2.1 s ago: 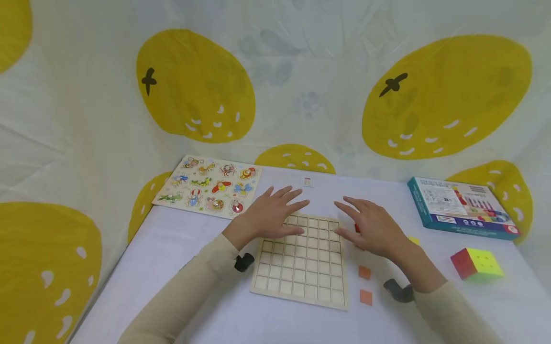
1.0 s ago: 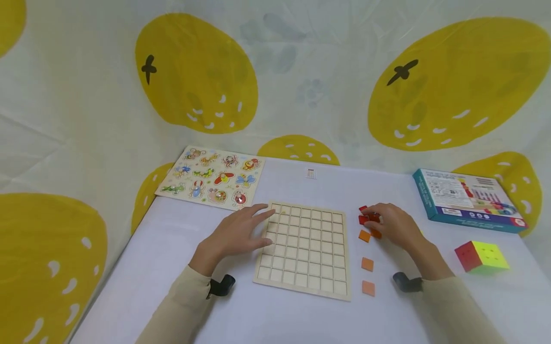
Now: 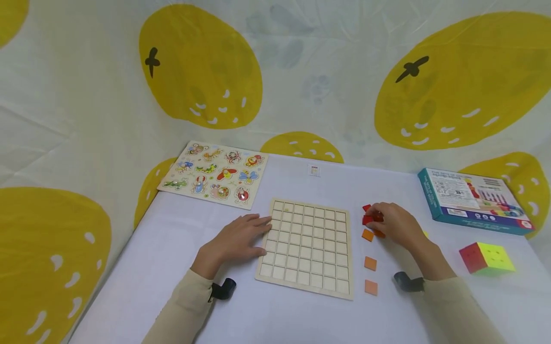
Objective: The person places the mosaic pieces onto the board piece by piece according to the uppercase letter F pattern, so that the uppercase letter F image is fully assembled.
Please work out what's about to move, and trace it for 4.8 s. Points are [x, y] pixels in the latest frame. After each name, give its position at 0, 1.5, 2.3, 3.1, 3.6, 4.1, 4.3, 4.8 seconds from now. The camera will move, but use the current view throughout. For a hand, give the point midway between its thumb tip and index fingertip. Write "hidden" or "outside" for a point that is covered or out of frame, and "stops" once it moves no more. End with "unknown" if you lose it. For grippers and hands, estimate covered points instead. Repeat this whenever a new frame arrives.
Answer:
red square mosaic tile: [367, 220] [314, 210] [296, 216] stops
right hand: [374, 224] [321, 213] [304, 219] [302, 220] [314, 213] [360, 206] [374, 210] [381, 216]

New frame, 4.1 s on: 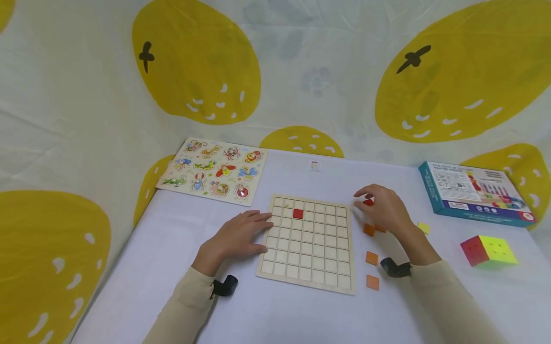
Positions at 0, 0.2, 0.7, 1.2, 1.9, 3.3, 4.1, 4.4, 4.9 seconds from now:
red square mosaic tile: [378, 211] [378, 211] [377, 210] [382, 208] [372, 200] [314, 211] [307, 214] stops
right hand: [361, 202] [375, 205] [383, 211] [382, 210] [379, 202] [321, 215] [315, 218] stops

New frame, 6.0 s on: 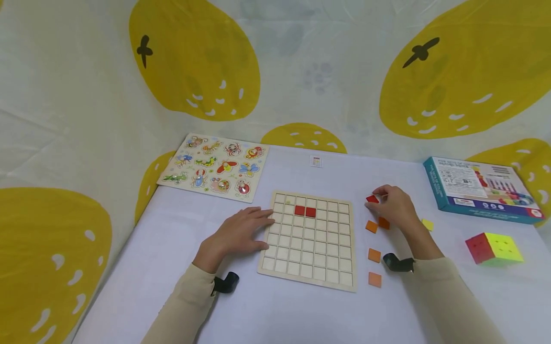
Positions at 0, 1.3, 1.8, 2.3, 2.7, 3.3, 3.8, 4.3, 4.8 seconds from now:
red square mosaic tile: [372, 199] [356, 196] [330, 210] [321, 213] stops
right hand: [377, 201] [363, 198] [337, 212] [328, 216] [327, 215] [327, 216] [368, 205] [387, 221] [388, 221]

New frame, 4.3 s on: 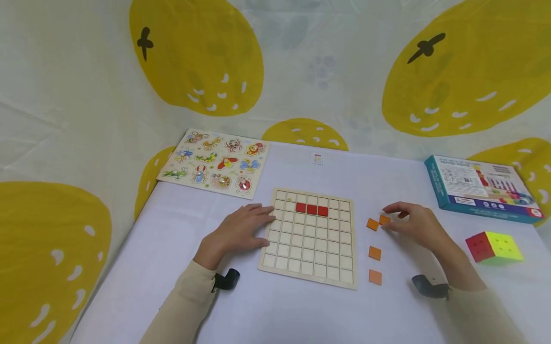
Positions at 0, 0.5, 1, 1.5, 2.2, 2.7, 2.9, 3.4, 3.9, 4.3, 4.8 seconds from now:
orange square mosaic tile: [385, 220] [385, 218] [377, 207] [338, 214] [300, 218] stops
right hand: [388, 219] [389, 219] [382, 210] [346, 215] [308, 221] [306, 221] [306, 222] [318, 213] [367, 215] [377, 225] [377, 227]

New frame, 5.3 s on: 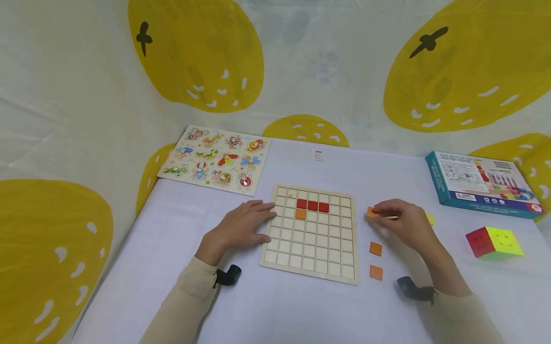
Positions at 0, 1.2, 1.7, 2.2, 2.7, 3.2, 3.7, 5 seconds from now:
orange square mosaic tile: [372, 212] [302, 223] stops
right hand: [380, 216] [308, 227] [304, 228] [304, 229] [305, 229] [305, 230] [324, 229] [384, 254]

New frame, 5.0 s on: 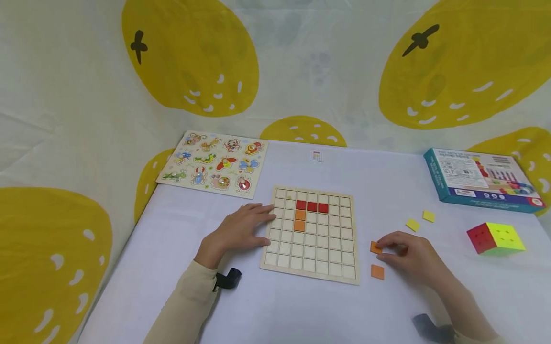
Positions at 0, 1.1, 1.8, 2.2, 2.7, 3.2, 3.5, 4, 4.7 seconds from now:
orange square mosaic tile: [375, 247] [367, 230] [315, 234] [302, 236] stops
right hand: [384, 253] [375, 233] [322, 239] [308, 242] [303, 241] [303, 242] [303, 243] [304, 242] [374, 250]

